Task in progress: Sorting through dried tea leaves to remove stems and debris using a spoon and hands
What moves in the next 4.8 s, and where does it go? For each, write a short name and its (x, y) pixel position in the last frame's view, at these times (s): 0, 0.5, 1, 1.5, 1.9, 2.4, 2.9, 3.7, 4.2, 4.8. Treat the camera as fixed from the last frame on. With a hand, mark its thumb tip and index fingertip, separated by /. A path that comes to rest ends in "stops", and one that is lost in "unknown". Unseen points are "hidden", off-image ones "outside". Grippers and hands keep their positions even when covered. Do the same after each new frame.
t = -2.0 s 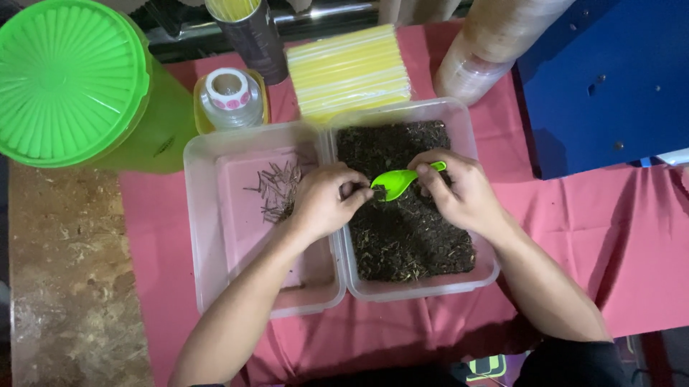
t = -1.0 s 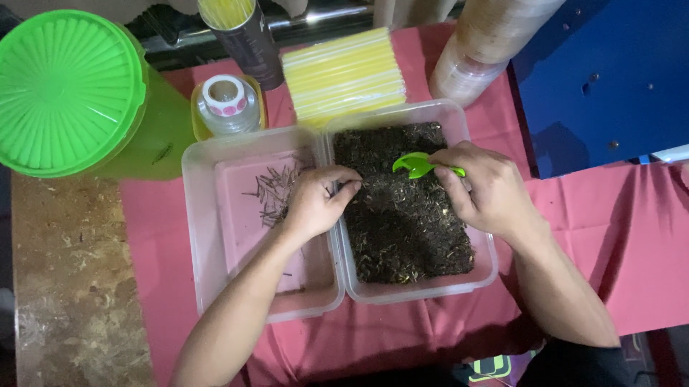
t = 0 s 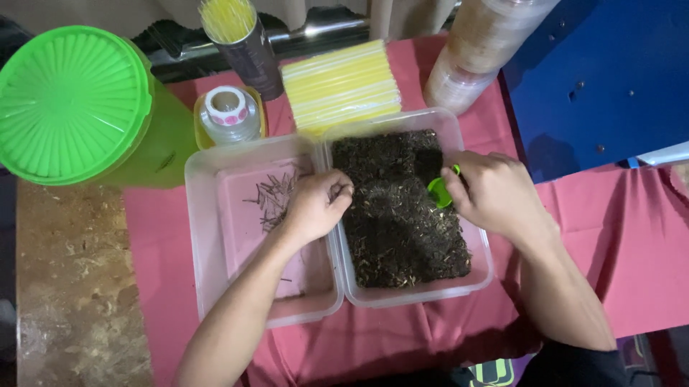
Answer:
green plastic spoon: (441, 188) (391, 209) (424, 190) (423, 207) (413, 207) (423, 191) (404, 192) (411, 187) (409, 186) (410, 180)
left hand: (353, 192)/(353, 192) (343, 194)/(344, 188) (287, 224)/(289, 221) (366, 211)/(372, 208) (375, 206)/(378, 201) (375, 205)/(381, 201) (376, 211)/(380, 202) (379, 200)/(377, 197) (377, 198)/(375, 206) (375, 199)/(372, 198)
right hand: (448, 171)/(450, 169) (407, 194)/(399, 192) (439, 175)/(436, 170) (431, 192)/(433, 190) (423, 181)/(421, 185) (441, 165)/(437, 173) (416, 180)/(415, 178) (438, 166)/(429, 170) (429, 175)/(422, 178) (433, 188)/(423, 185)

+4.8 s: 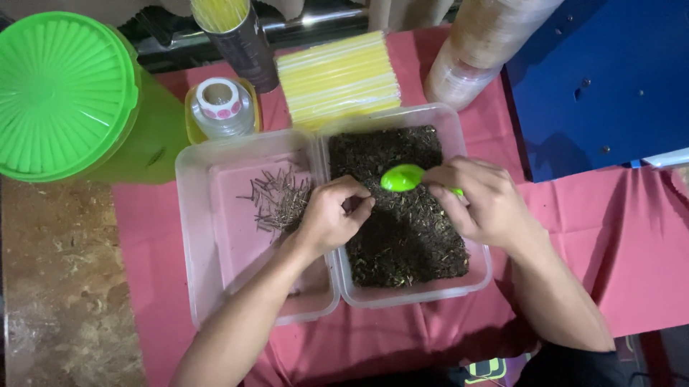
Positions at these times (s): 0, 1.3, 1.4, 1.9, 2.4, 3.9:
green plastic spoon: (409, 178) (446, 174) (428, 186) (424, 143) (417, 176) (430, 189)
right hand: (434, 188)/(423, 184) (442, 171)/(445, 172) (431, 176)/(430, 175) (428, 160)/(424, 151) (440, 194)/(433, 189) (427, 185)/(421, 194)

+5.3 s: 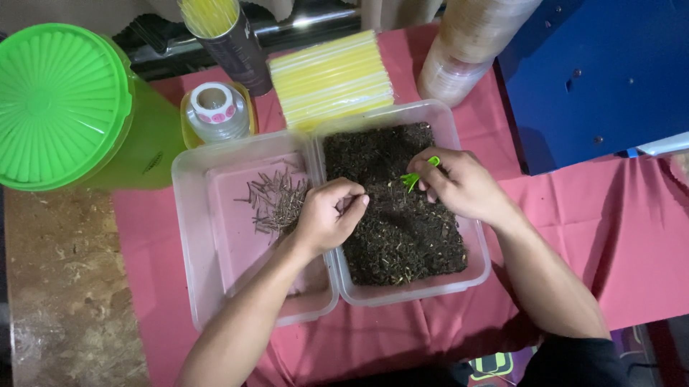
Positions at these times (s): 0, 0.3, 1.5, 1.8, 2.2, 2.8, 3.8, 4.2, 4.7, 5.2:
green plastic spoon: (416, 176) (418, 177) (426, 180) (418, 212) (407, 181) (405, 167) (417, 162) (407, 170) (409, 176) (411, 182)
right hand: (419, 164)/(410, 171) (424, 163)/(413, 171) (444, 190)/(436, 184) (433, 207)/(429, 203) (425, 173)/(420, 170) (419, 161)/(413, 158) (437, 144)/(428, 148) (425, 155)/(415, 156) (429, 153)/(419, 163) (437, 157)/(425, 166)

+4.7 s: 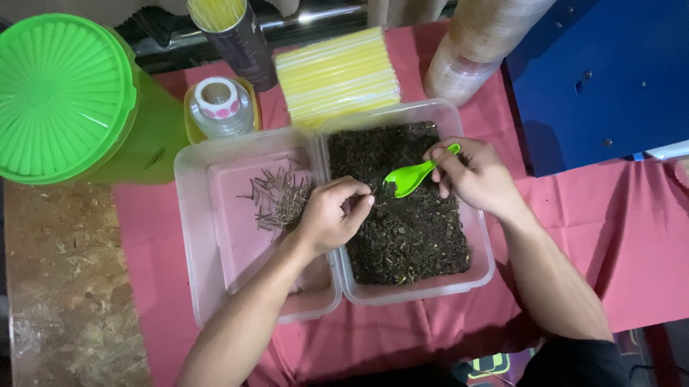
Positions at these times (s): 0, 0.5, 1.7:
green plastic spoon: (415, 175) (417, 181) (403, 185)
left hand: (370, 196)/(371, 198) (370, 193)/(371, 194) (335, 203)/(327, 217)
right hand: (436, 152)/(425, 163) (444, 157)/(432, 166) (432, 169)/(419, 176)

